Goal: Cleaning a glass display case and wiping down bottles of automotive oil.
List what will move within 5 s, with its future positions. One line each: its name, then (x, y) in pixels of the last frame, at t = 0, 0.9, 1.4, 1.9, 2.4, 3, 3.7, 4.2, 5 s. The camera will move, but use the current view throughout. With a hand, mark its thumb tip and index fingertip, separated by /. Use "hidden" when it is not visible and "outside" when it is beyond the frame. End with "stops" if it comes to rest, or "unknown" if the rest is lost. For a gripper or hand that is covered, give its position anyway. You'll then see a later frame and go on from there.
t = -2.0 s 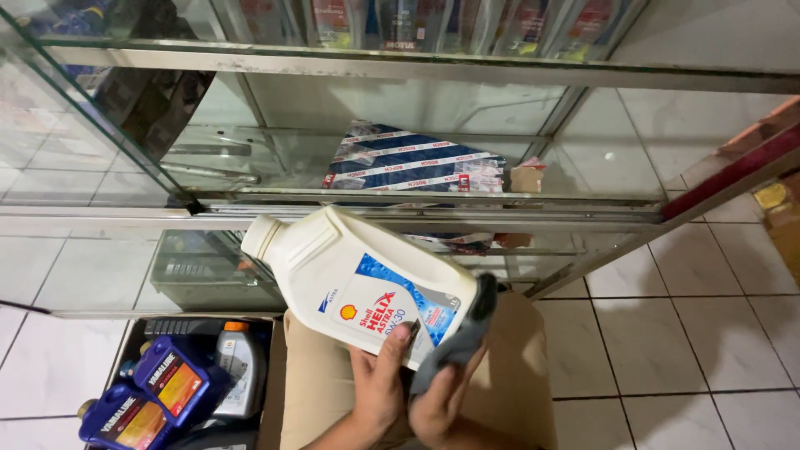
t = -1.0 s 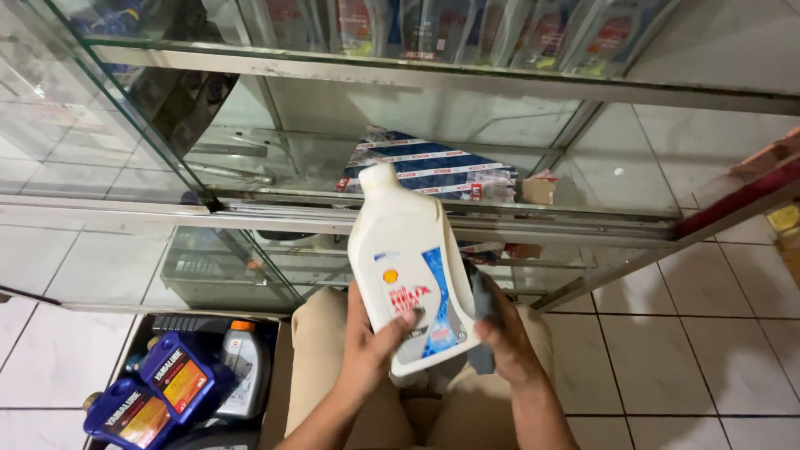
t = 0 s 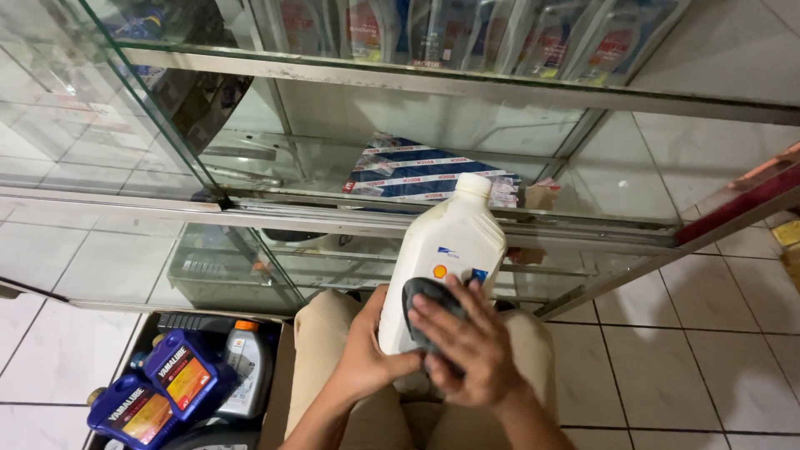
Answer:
white Shell Helix oil bottle: (442, 273) (438, 269) (433, 275) (415, 289) (425, 276) (425, 279) (433, 271) (414, 253) (398, 253)
dark gray cleaning cloth: (429, 312) (395, 295) (413, 298) (435, 259) (470, 274) (486, 261) (491, 281) (490, 288) (460, 321)
left hand: (416, 357)/(416, 297) (406, 351)/(402, 298) (410, 353)/(404, 299) (417, 362)/(402, 302) (416, 355)/(402, 291) (412, 357)/(405, 300) (419, 344)/(411, 292) (421, 335)/(398, 284) (396, 288)/(391, 265)
right hand: (431, 348)/(419, 309) (391, 311)/(380, 284) (410, 317)/(398, 283) (432, 284)/(425, 254) (456, 293)/(472, 252) (480, 276)/(491, 234) (508, 274)/(481, 258) (471, 311)/(479, 258) (461, 346)/(449, 349)

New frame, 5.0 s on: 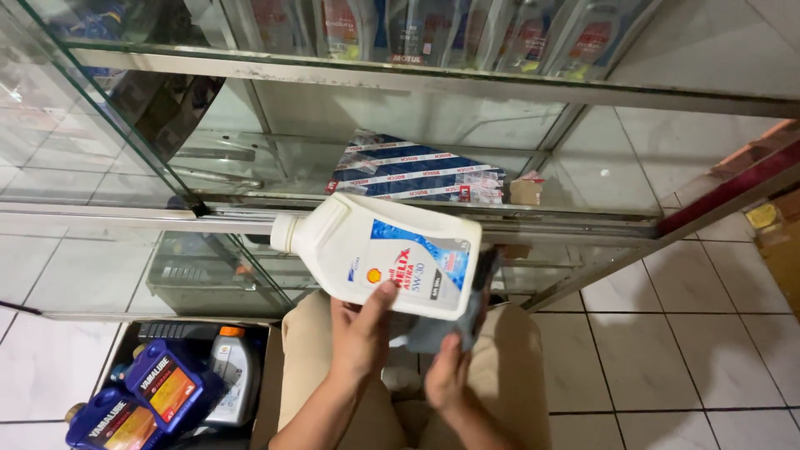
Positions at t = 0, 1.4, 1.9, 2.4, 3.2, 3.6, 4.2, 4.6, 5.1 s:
white Shell Helix oil bottle: (388, 254) (437, 307) (393, 285) (420, 292) (406, 295) (433, 274) (409, 298) (386, 292) (394, 316)
dark gray cleaning cloth: (452, 319) (473, 253) (410, 276) (456, 253) (475, 283) (531, 305) (441, 365) (444, 322) (411, 286)
left hand: (386, 290)/(381, 266) (445, 361)/(414, 294) (425, 344)/(391, 281) (437, 347)/(408, 279) (405, 338)/(379, 277) (414, 315)/(410, 278) (358, 291)/(381, 273) (362, 323)/(378, 268) (380, 348)/(385, 268)
right hand: (455, 345)/(443, 347) (490, 271)/(479, 236) (413, 324)/(406, 274) (457, 295)/(467, 246) (473, 280)/(460, 265) (480, 329)/(499, 278) (425, 378)/(433, 385) (435, 356)/(430, 314) (399, 327)/(405, 265)

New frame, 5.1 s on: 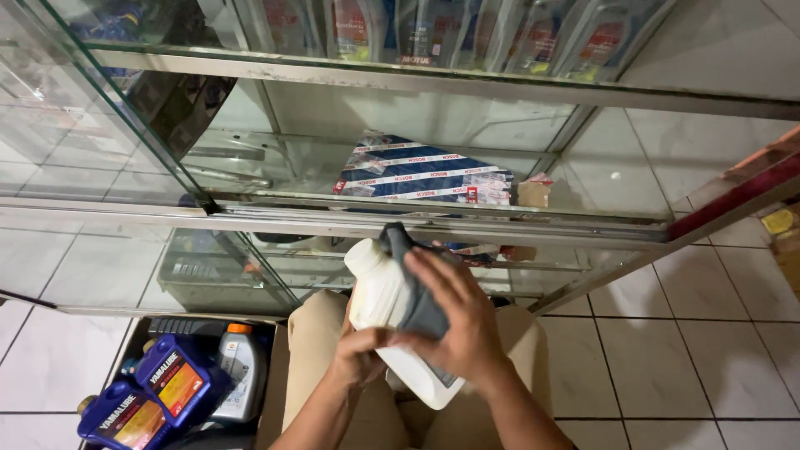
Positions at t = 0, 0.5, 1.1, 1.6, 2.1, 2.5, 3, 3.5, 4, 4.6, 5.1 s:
white Shell Helix oil bottle: (398, 315) (375, 295) (383, 300) (440, 306) (429, 292) (415, 321) (437, 312) (440, 309) (415, 320) (433, 317) (457, 309)
dark gray cleaning cloth: (415, 285) (427, 308) (466, 315) (535, 281) (490, 303) (464, 273) (396, 308) (410, 303) (448, 277) (507, 257) (496, 337)
left hand: (383, 346)/(389, 266) (356, 337)/(342, 246) (354, 337)/(343, 279) (404, 357)/(403, 289) (415, 348)/(411, 307) (419, 376)/(416, 300) (422, 374)/(416, 312) (420, 363)/(417, 312) (417, 372)/(412, 302) (419, 377)/(411, 299) (452, 382)/(431, 308)
right hand: (402, 326)/(409, 264) (412, 340)/(420, 301) (446, 333)/(454, 295) (504, 321)/(528, 280) (459, 337)/(482, 315) (473, 314)/(463, 269) (408, 358)/(390, 320) (411, 354)/(401, 315) (447, 310)/(440, 278) (533, 270)/(509, 252) (520, 330)/(492, 290)

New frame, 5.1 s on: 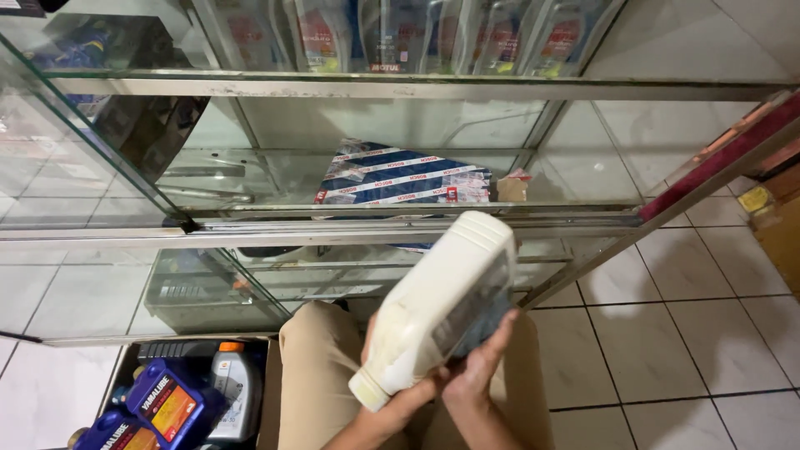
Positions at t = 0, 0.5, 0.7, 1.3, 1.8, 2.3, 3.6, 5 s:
white Shell Helix oil bottle: (440, 306) (455, 292) (438, 281) (431, 293) (417, 317) (429, 301) (400, 303) (392, 279)
dark gray cleaning cloth: (481, 331) (522, 253) (504, 267) (469, 225) (438, 248) (503, 264) (439, 283) (437, 231)
left hand: (439, 379)/(414, 307) (424, 376)/(423, 292) (414, 332)/(405, 287) (421, 343)/(408, 293) (417, 367)/(413, 303) (400, 369)/(400, 301) (391, 378)/(377, 281) (383, 346)/(371, 267)
right hand: (504, 322)/(475, 285) (505, 276)/(512, 249) (488, 300)/(489, 262) (466, 258)/(459, 223) (421, 305)/(417, 265) (481, 304)/(469, 244) (434, 333)/(420, 282) (423, 262)/(426, 215)

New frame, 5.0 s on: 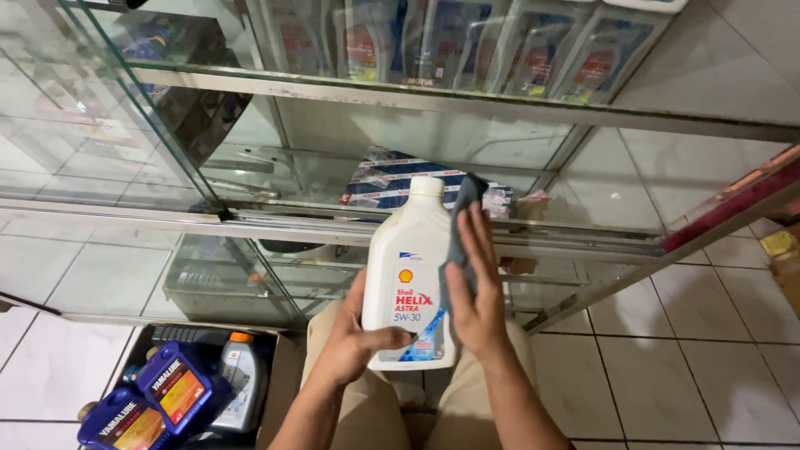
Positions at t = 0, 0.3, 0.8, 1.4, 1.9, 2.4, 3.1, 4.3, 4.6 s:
white Shell Helix oil bottle: (412, 281) (412, 281) (424, 286) (406, 268) (411, 258) (408, 248) (423, 255) (431, 323) (413, 310)
dark gray cleaning cloth: (462, 238) (406, 290) (390, 279) (464, 291) (434, 257) (425, 196) (460, 201) (452, 237) (428, 229)
left hand: (400, 345)/(393, 268) (390, 348)/(388, 271) (387, 355)/(391, 287) (393, 338)/(388, 257) (393, 319)/(387, 242) (404, 299)/(388, 228) (428, 315)/(404, 237) (407, 378)/(416, 286) (395, 369)/(398, 282)
right hand: (446, 266)/(453, 221) (401, 339)/(385, 304) (380, 339)/(366, 296) (458, 300)/(443, 293) (415, 306)/(419, 262) (399, 252)/(394, 211) (435, 237)/(445, 198) (440, 258)/(445, 240) (424, 253)/(428, 236)

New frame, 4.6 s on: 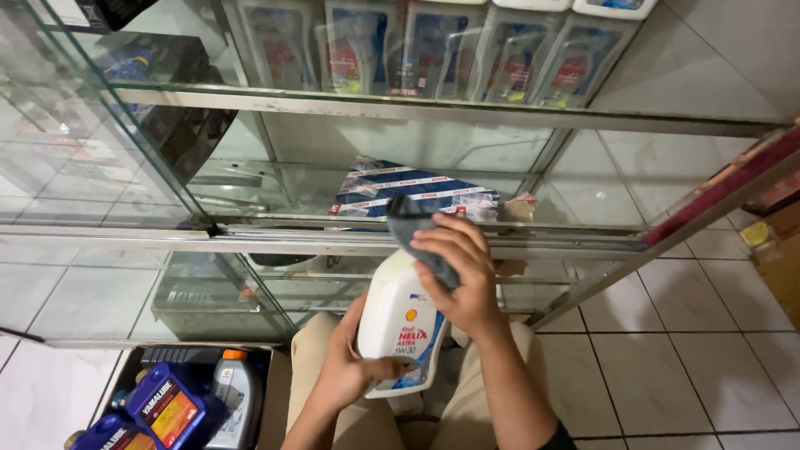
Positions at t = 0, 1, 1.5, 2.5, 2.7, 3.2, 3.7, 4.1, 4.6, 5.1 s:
white Shell Helix oil bottle: (405, 319) (398, 292) (386, 264) (415, 269) (415, 300) (393, 281) (410, 294) (411, 305) (390, 298) (405, 260)
dark gray cleaning cloth: (416, 238) (397, 238) (442, 288) (498, 298) (503, 273) (481, 282) (428, 252) (412, 261) (431, 241) (478, 280)
left hand: (389, 378)/(389, 291) (390, 354)/(382, 271) (383, 338)/(370, 258) (403, 344)/(373, 263) (345, 306)/(343, 257) (369, 302)/(359, 279) (407, 340)/(377, 261) (417, 348)/(393, 285) (379, 339)/(358, 292) (392, 319)/(378, 281)
right hand: (413, 262)/(417, 245) (397, 289)/(390, 256) (436, 323)/(441, 287) (464, 304)/(474, 273) (472, 287)/(482, 258) (458, 289)/(475, 275) (426, 297)/(429, 253) (438, 300)/(410, 264) (450, 236)/(440, 234) (472, 268)/(466, 252)

